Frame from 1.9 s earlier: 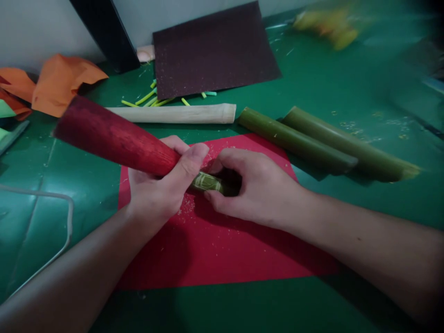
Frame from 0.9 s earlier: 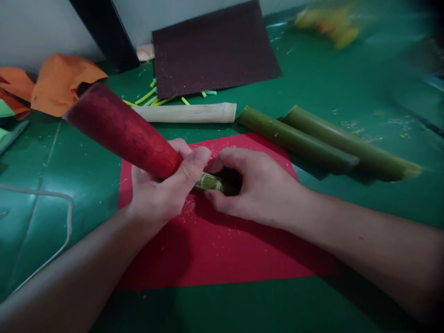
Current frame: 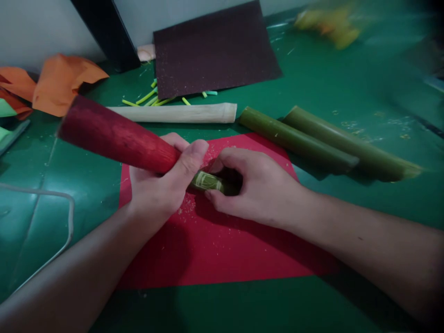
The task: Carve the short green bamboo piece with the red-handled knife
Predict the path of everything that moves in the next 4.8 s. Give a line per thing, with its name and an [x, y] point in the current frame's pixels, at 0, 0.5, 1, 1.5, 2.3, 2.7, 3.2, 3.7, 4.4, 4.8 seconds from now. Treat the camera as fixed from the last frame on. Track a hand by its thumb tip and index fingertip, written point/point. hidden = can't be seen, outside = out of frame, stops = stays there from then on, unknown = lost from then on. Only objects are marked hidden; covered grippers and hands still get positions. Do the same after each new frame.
red-handled carving knife: [127, 143] [143, 139] [126, 133] [128, 147] [127, 137] [140, 137] [127, 135] [132, 133] [139, 134] [130, 137]
left hand: [214, 133]/[196, 164] [229, 147]/[199, 179] [211, 135]/[193, 174] [211, 138]/[198, 166] [209, 136]/[193, 169] [227, 146]/[198, 177] [202, 133]/[189, 165] [213, 139]/[195, 170] [212, 144]/[195, 174] [211, 136]/[196, 164]

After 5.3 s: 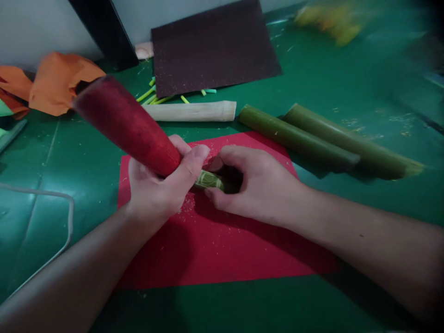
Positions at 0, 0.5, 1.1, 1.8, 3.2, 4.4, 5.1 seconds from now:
red-handled carving knife: [134, 132] [129, 133] [130, 141] [132, 139] [133, 130] [158, 132] [140, 123]
left hand: [213, 137]/[195, 170] [210, 135]/[199, 164] [212, 133]/[199, 159] [212, 136]/[198, 166] [212, 131]/[195, 162] [208, 152]/[194, 184] [209, 143]/[198, 174]

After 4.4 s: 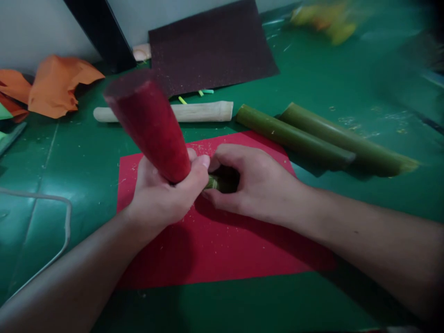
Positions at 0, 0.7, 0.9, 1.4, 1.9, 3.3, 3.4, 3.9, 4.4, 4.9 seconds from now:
red-handled carving knife: [155, 133] [137, 125] [139, 124] [139, 125] [133, 127] [141, 129] [145, 131] [117, 138] [142, 135] [137, 133]
left hand: [205, 152]/[192, 184] [205, 144]/[195, 174] [205, 148]/[197, 175] [205, 142]/[196, 170] [207, 141]/[195, 176] [216, 144]/[200, 180] [216, 146]/[200, 181] [203, 131]/[192, 162] [215, 148]/[201, 183] [210, 146]/[200, 172]
right hand: [210, 188]/[209, 180] [210, 188]/[204, 175] [210, 188]/[206, 177] [211, 184]/[206, 171] [211, 186]/[207, 175] [212, 186]/[210, 177] stops

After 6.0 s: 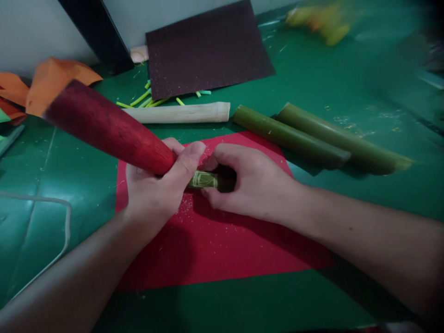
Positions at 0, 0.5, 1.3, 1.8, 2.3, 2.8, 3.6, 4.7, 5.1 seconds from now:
red-handled carving knife: [119, 135] [132, 138] [127, 137] [115, 138] [130, 138] [131, 136] [130, 137] [70, 185] [60, 188]
short green carved bamboo piece: [206, 180] [207, 180] [207, 178] [206, 180] [207, 179] [207, 181] [207, 184] [207, 182] [203, 194]
left hand: [207, 138]/[192, 171] [214, 145]/[198, 170] [207, 145]/[197, 172] [205, 138]/[190, 172] [210, 145]/[198, 174] [215, 143]/[196, 181] [208, 145]/[193, 186] [150, 144]/[173, 170] [146, 140]/[172, 172]
right hand: [209, 187]/[208, 177] [208, 186]/[209, 177] [208, 185]/[210, 177] [209, 188]/[208, 177] [209, 186]/[210, 178] [209, 187]/[208, 178] [209, 188]/[211, 182] [222, 168]/[197, 172] [214, 179]/[186, 184]

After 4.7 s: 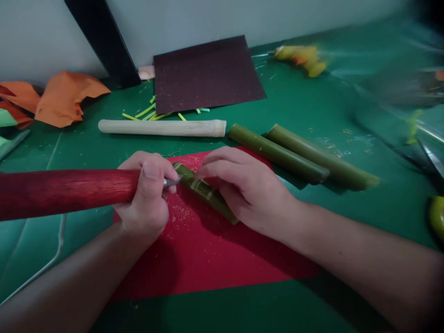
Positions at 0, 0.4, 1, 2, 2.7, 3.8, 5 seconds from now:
red-handled carving knife: [87, 191] [78, 193] [60, 156] [158, 142] [157, 145] [151, 153] [144, 152]
short green carved bamboo piece: [204, 191] [200, 203] [189, 211] [202, 194] [205, 193] [203, 193] [205, 190]
left hand: [157, 157]/[174, 180] [154, 154]/[173, 182] [126, 105]/[156, 172] [204, 151]/[191, 187] [210, 166]/[195, 182] [207, 162]/[196, 178] [208, 162]/[192, 187]
right hand: [218, 179]/[195, 182] [210, 189]/[184, 193] [200, 206]/[186, 192] [198, 201]/[195, 190] stops

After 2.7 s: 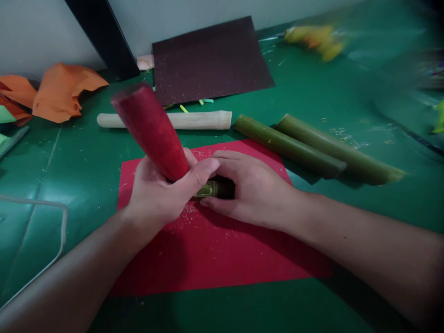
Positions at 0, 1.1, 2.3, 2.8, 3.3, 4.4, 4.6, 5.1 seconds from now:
red-handled carving knife: [158, 139] [152, 147] [145, 146] [144, 143] [149, 138] [153, 138] [157, 139] [141, 141]
left hand: [216, 161]/[200, 178] [212, 157]/[201, 174] [214, 156]/[197, 184] [218, 155]/[198, 188] [216, 150]/[198, 185] [218, 156]/[197, 183] [216, 159]/[199, 184] [220, 152]/[200, 184]

